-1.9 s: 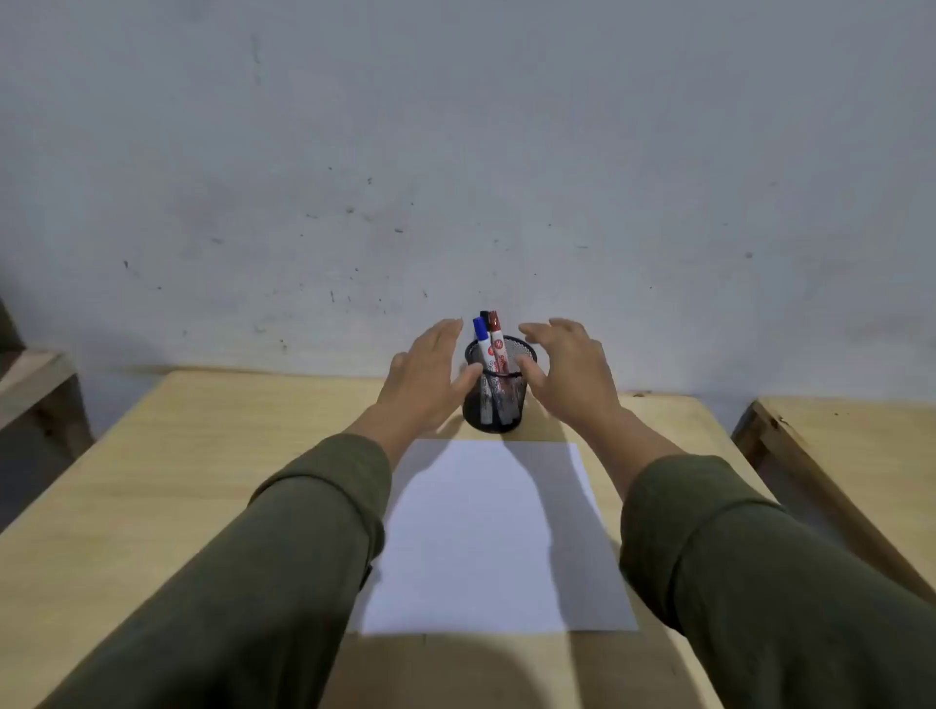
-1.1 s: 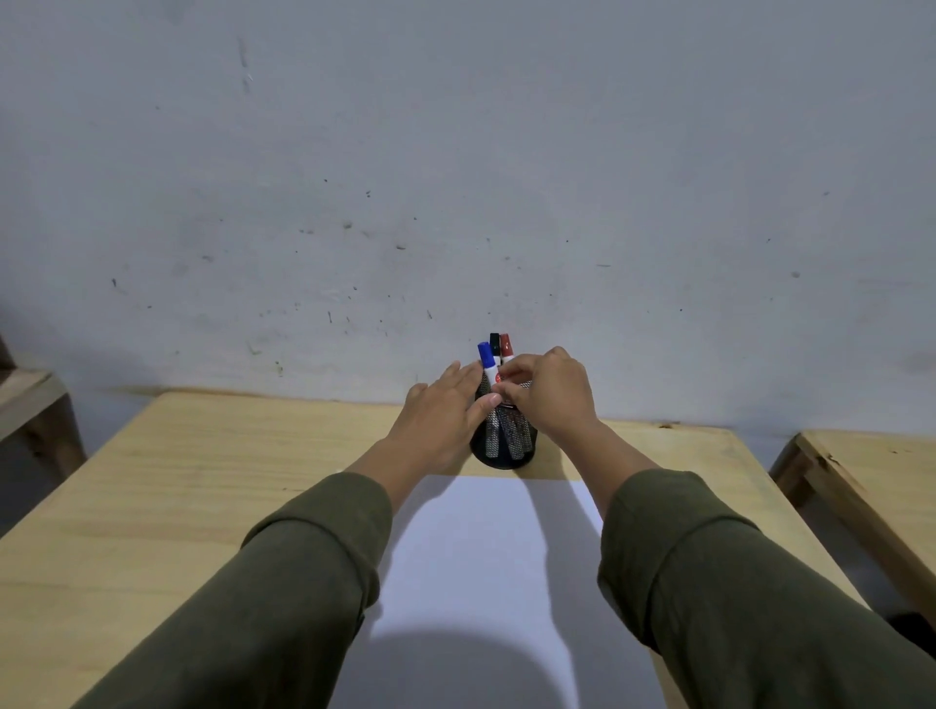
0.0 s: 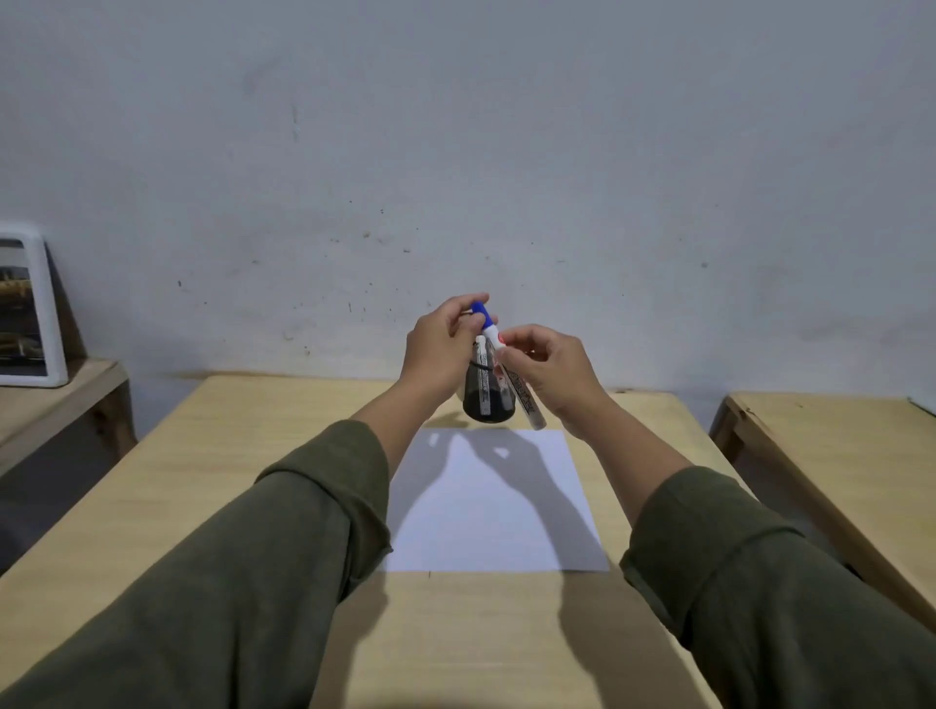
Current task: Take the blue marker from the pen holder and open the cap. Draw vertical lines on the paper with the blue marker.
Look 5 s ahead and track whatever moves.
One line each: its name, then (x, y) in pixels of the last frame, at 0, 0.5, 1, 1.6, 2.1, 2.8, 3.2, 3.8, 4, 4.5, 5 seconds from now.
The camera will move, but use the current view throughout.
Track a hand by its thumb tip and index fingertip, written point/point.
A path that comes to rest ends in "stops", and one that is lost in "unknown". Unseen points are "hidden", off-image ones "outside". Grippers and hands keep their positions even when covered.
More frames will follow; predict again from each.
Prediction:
blue marker: (510, 371) (500, 401) (536, 411) (529, 414) (466, 425) (426, 447) (422, 449) (429, 440) (428, 441) (420, 455) (396, 490)
blue marker cap: (481, 314) (430, 399) (463, 406) (444, 395) (324, 436) (321, 460) (330, 456) (329, 441) (330, 445) stops
left hand: (477, 315)/(489, 295) (436, 386)/(436, 380) (454, 398)/(472, 396) (430, 377)/(445, 390) (327, 440)/(327, 419) (312, 465)/(315, 437) (325, 462)/(325, 443) (324, 448)/(334, 440) (331, 448)/(334, 444) (326, 468)/(311, 444) (338, 549)/(341, 498)
right hand: (501, 353)/(495, 344) (533, 397)/(526, 392) (519, 384)/(507, 396) (505, 390)/(498, 396) (440, 411)/(428, 408) (400, 436)/(387, 436) (397, 439)/(382, 436) (405, 431)/(391, 430) (406, 434)/(392, 431) (392, 449)/(383, 448) (363, 498)/(362, 504)

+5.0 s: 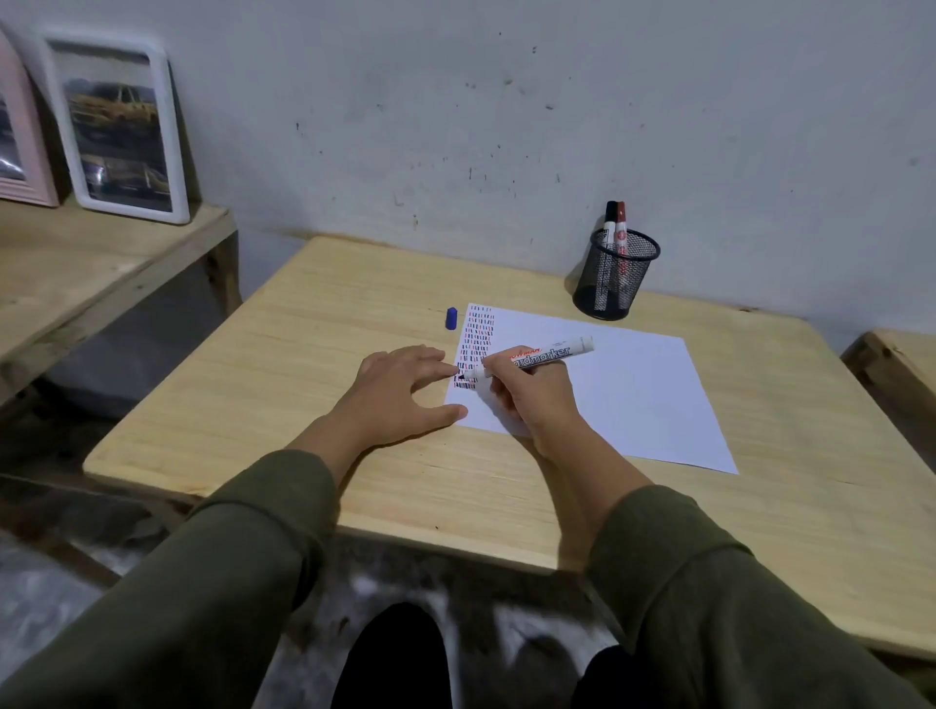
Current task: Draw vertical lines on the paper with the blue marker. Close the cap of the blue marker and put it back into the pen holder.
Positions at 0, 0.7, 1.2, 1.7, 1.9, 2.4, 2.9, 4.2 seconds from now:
blue marker: (526, 361) (520, 358) (521, 362) (550, 333) (557, 317) (573, 302) (610, 289) (679, 270)
blue marker cap: (450, 319) (450, 319) (450, 319) (450, 319) (452, 312) (467, 299) (519, 279) (616, 216)
left hand: (465, 407)/(459, 365) (466, 397)/(461, 357) (469, 397)/(462, 356) (459, 338)/(456, 303) (455, 311)/(462, 281) (464, 293)/(473, 285) (510, 271)/(515, 267) (599, 228)/(612, 200)
right hand: (492, 363)/(491, 369) (490, 360)/(484, 371) (486, 364)/(481, 371) (508, 327)/(508, 320) (518, 308)/(518, 308) (532, 297)/(530, 297) (550, 287)/(554, 284) (651, 283)/(643, 272)

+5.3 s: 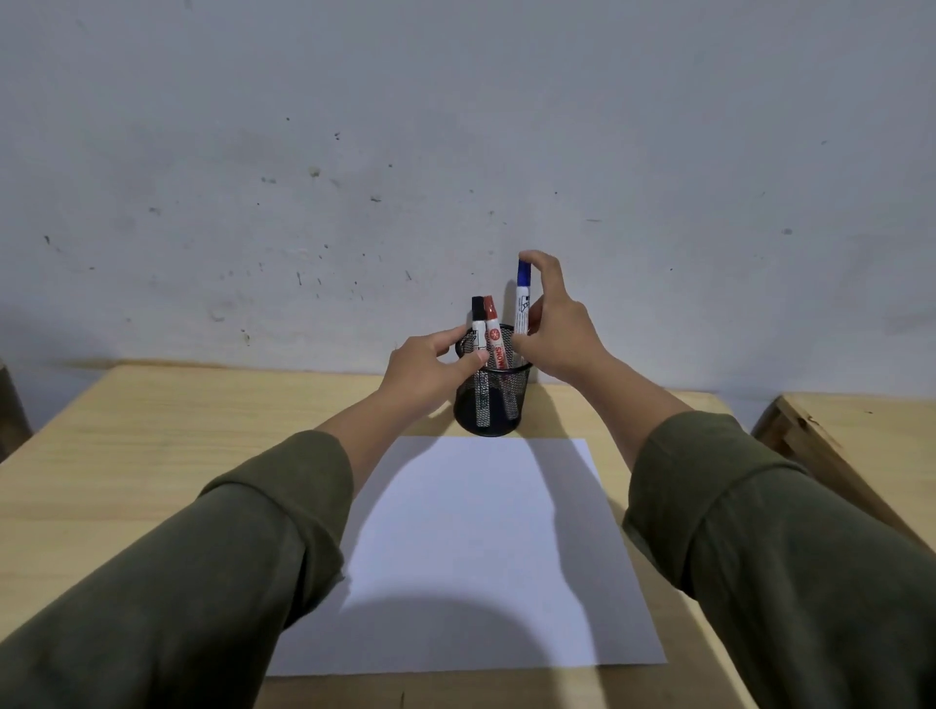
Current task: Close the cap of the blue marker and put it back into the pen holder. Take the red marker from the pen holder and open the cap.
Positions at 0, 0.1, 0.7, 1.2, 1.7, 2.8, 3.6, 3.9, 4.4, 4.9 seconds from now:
blue marker: (522, 322) (519, 328) (496, 361) stops
blue marker cap: (524, 273) (520, 285) (498, 313) stops
red marker: (499, 355) (499, 355) (492, 347) (489, 345) (535, 221) (533, 477) (507, 492) (481, 501) (444, 495) (447, 492)
red marker cap: (490, 308) (490, 308) (483, 305) (482, 302) (563, 159) (394, 465) (372, 485) (349, 497) (316, 481) (242, 474)
left hand: (486, 350)/(471, 322) (486, 350)/(471, 322) (486, 353)/(471, 324) (486, 351)/(471, 321) (474, 309)/(461, 292) (409, 428)/(417, 423) (368, 448)/(398, 456) (353, 440)/(376, 495) (320, 431)/(336, 417) (261, 458)/(258, 444)
right hand: (513, 334)/(520, 255) (513, 340)/(515, 271) (496, 337)/(494, 312) (480, 320)/(493, 316) (540, 190)/(548, 194) (522, 432)/(495, 441) (469, 444)/(444, 464) (439, 473)/(417, 486) (409, 465)/(391, 470) (422, 461)/(396, 453)

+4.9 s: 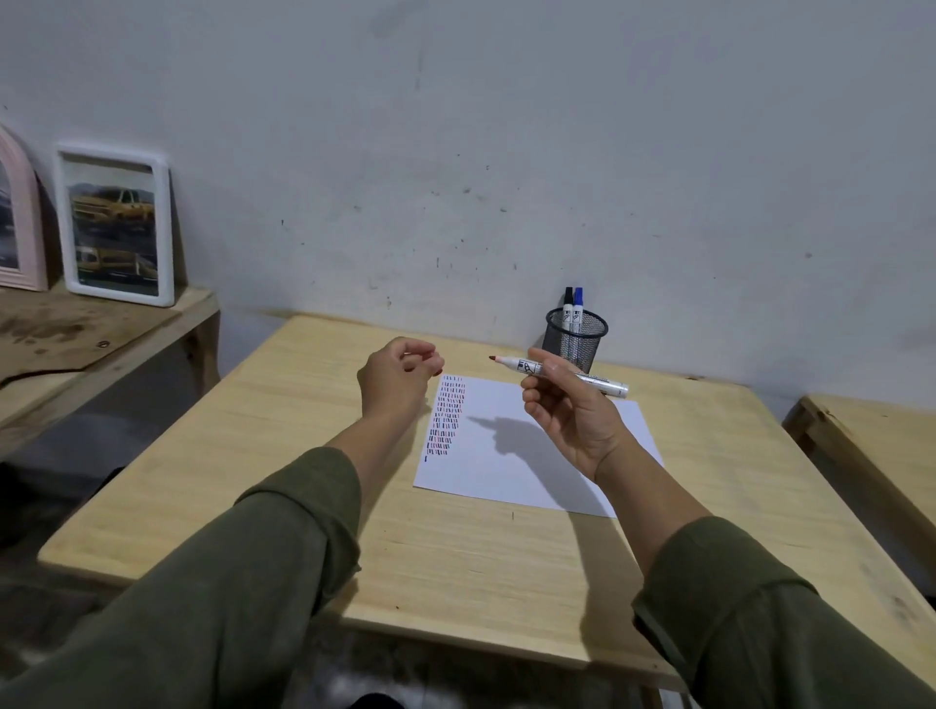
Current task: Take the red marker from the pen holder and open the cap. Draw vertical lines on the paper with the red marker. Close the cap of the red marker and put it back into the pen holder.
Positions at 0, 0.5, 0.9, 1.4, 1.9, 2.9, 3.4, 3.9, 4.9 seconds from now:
red marker: (560, 376) (535, 378) (526, 385) (499, 429) (488, 438) (486, 438) (498, 426) (514, 386) (559, 370)
red marker cap: (431, 360) (415, 378) (416, 381) (413, 387) (413, 387) (413, 387) (413, 387) (418, 379) (497, 357)
left hand: (438, 356)/(434, 349) (414, 387)/(407, 352) (422, 393)/(403, 358) (430, 477)/(424, 436) (430, 477)/(426, 438) (430, 478)/(427, 439) (426, 461)/(417, 432) (413, 384)/(427, 360) (489, 349)/(495, 349)
right hand: (543, 361)/(529, 353) (520, 371)/(509, 363) (515, 373)/(500, 366) (466, 425)/(467, 431) (460, 445)/(460, 455) (456, 441)/(453, 451) (469, 422)/(467, 423) (484, 381)/(479, 367) (528, 352)/(517, 350)

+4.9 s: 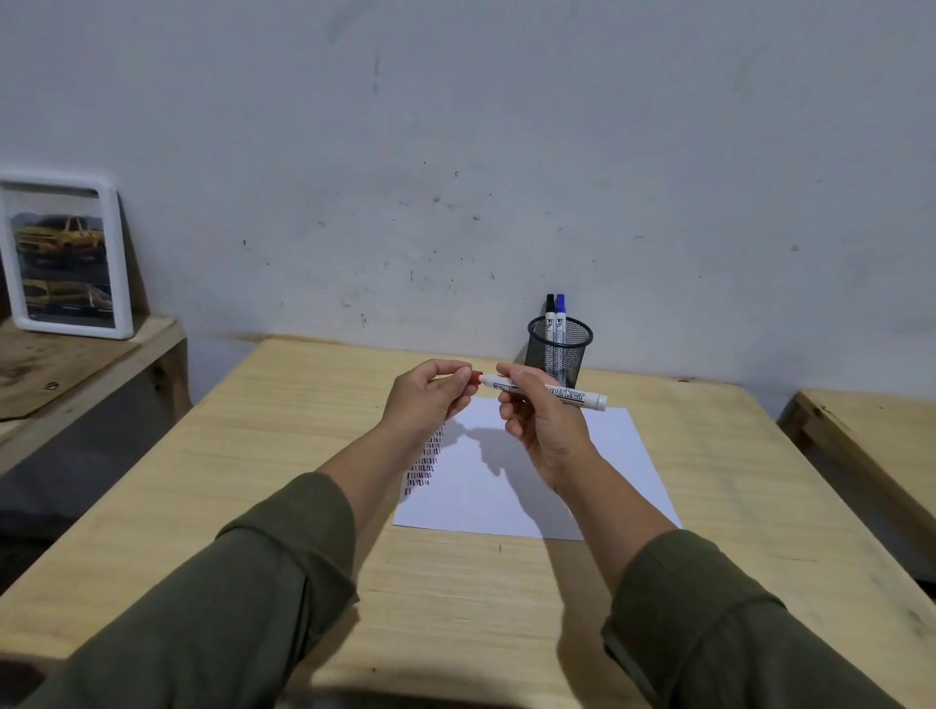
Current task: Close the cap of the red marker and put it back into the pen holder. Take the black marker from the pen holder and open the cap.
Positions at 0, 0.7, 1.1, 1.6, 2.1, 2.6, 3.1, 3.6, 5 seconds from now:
red marker: (540, 392) (583, 403) (559, 384) (597, 303) (575, 294) (569, 329) (563, 333) (550, 336) (550, 336)
red marker cap: (474, 379) (509, 383) (501, 351) (602, 255) (583, 262) (571, 303) (563, 303) (544, 304) (544, 304)
black marker: (550, 338) (550, 338) (550, 338) (550, 338) (550, 338) (550, 338) (550, 338) (550, 338) (561, 290)
black marker cap: (550, 303) (550, 303) (550, 303) (550, 303) (550, 303) (550, 303) (550, 303) (550, 303) (581, 256)
left hand: (466, 370)/(472, 369) (503, 372)/(509, 364) (493, 347)/(494, 336) (542, 318)/(545, 304) (527, 333)/(531, 325) (541, 332)/(532, 332) (541, 331)/(534, 330) (542, 330)/(534, 329) (534, 300)/(531, 297)
right hand: (506, 372)/(495, 370) (542, 373)/(529, 374) (585, 356)/(547, 368) (583, 310)/(608, 265) (573, 306)/(586, 243) (565, 332)/(564, 292) (559, 327)/(562, 286) (561, 323)/(556, 290) (570, 272)/(597, 234)

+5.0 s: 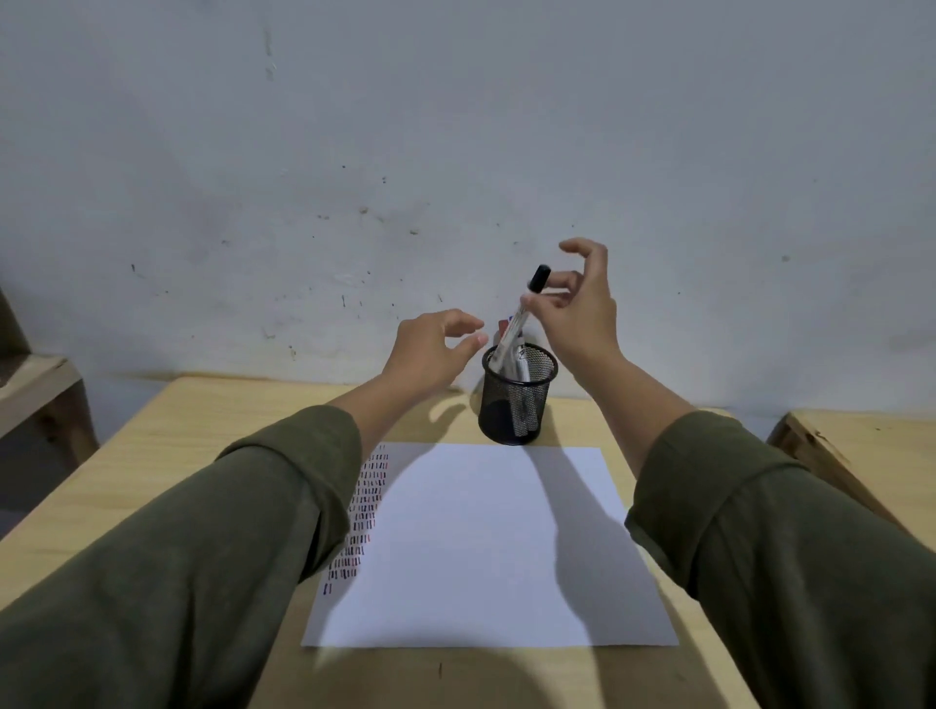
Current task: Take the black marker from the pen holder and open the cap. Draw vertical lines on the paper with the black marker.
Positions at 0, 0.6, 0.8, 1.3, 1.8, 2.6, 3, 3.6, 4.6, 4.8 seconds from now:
black marker: (518, 320) (519, 485) (484, 500) (583, 503) (540, 497) (423, 502) (428, 495) (437, 523) (396, 561) (396, 561)
black marker cap: (540, 278) (479, 384) (412, 399) (461, 423) (435, 436) (346, 470) (316, 469) (300, 507) (299, 520) (299, 520)
left hand: (485, 333)/(484, 326) (481, 355)/(501, 354) (416, 359)/(421, 367) (460, 417)/(468, 388) (421, 410)/(443, 418) (348, 429)/(358, 472) (311, 431)/(319, 471) (316, 503)/(306, 508) (327, 604)/(285, 525) (328, 605)/(285, 526)
right hand: (527, 298)/(558, 252) (480, 401)/(501, 354) (483, 452)/(486, 402) (538, 415)/(511, 422) (500, 423)/(481, 435) (393, 466)/(372, 474) (411, 443)/(387, 449) (408, 494)/(399, 487) (364, 553)/(366, 560) (365, 553)/(365, 560)

